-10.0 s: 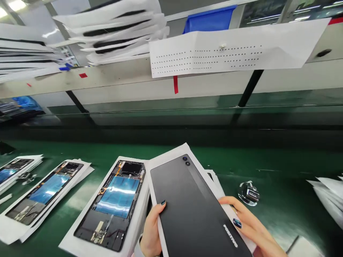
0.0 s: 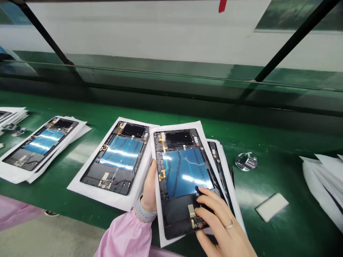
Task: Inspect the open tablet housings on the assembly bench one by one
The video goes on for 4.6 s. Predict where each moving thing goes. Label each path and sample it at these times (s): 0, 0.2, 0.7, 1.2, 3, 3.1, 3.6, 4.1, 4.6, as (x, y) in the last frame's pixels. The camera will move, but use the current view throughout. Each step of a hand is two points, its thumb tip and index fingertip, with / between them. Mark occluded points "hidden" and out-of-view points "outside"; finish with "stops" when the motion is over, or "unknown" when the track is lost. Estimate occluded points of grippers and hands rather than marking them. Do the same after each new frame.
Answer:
dark gray tablet housing: (185, 180) (184, 180) (184, 179) (184, 178) (212, 194) (213, 192) (210, 189) (210, 192) (212, 191)
white foam sheet: (188, 183) (185, 182) (185, 181) (185, 181) (214, 192) (214, 190) (212, 187) (212, 189) (216, 188)
right hand: (206, 220)/(192, 211) (207, 221)/(195, 217) (207, 217)/(192, 216) (207, 220)/(191, 219) (239, 184)/(231, 174) (240, 183)/(233, 174) (243, 189)/(232, 175) (246, 199)/(235, 182) (253, 203)/(237, 184)

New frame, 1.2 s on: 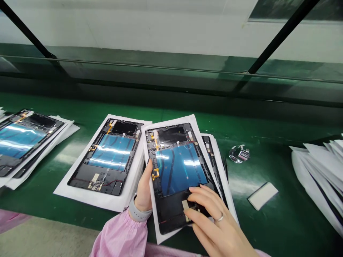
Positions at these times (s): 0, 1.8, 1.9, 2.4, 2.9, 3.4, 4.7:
dark gray tablet housing: (178, 175) (206, 189) (206, 187) (204, 184) (204, 187) (206, 186) (197, 184)
white foam sheet: (179, 177) (207, 187) (208, 185) (206, 182) (206, 184) (209, 183) (197, 181)
right hand: (201, 215)/(185, 215) (232, 177)/(225, 168) (233, 176)/(227, 168) (236, 183)/(226, 168) (239, 192)/(228, 176) (246, 196)/(231, 178) (227, 171)/(226, 157)

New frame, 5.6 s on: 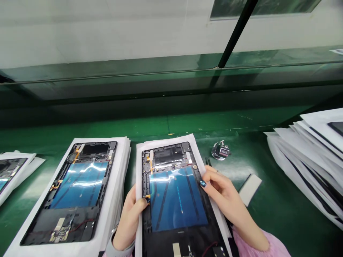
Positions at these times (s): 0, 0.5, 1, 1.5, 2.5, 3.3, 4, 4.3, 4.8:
dark gray tablet housing: (177, 202) (178, 201) (177, 197) (178, 196) (177, 197) (177, 195) (181, 192) stops
white foam sheet: (178, 200) (179, 199) (177, 196) (178, 195) (178, 197) (178, 194) (182, 192) stops
left hand: (149, 196)/(151, 188) (148, 193)/(148, 186) (144, 187)/(143, 186) (148, 191)/(148, 184) (144, 190)/(144, 179) (145, 190)/(146, 180) (153, 181)/(141, 164) (153, 181)/(145, 166) (152, 182)/(149, 178)
right hand: (198, 179)/(207, 192) (201, 178)/(211, 192) (202, 176)/(207, 188) (199, 178)/(204, 183) (198, 179)/(205, 183) (199, 177)/(203, 176) (201, 174)/(202, 172) (204, 173)/(202, 172) (205, 173)/(202, 171)

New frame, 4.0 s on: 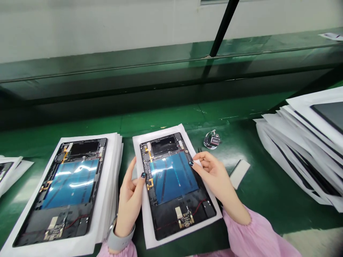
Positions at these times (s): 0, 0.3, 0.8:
left hand: (145, 173)/(134, 159) (145, 174)/(138, 160) (145, 175)/(142, 171)

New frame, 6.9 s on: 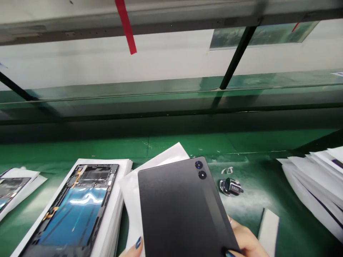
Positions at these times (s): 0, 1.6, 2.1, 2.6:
dark gray tablet housing: hidden (173, 247) (171, 251) outside

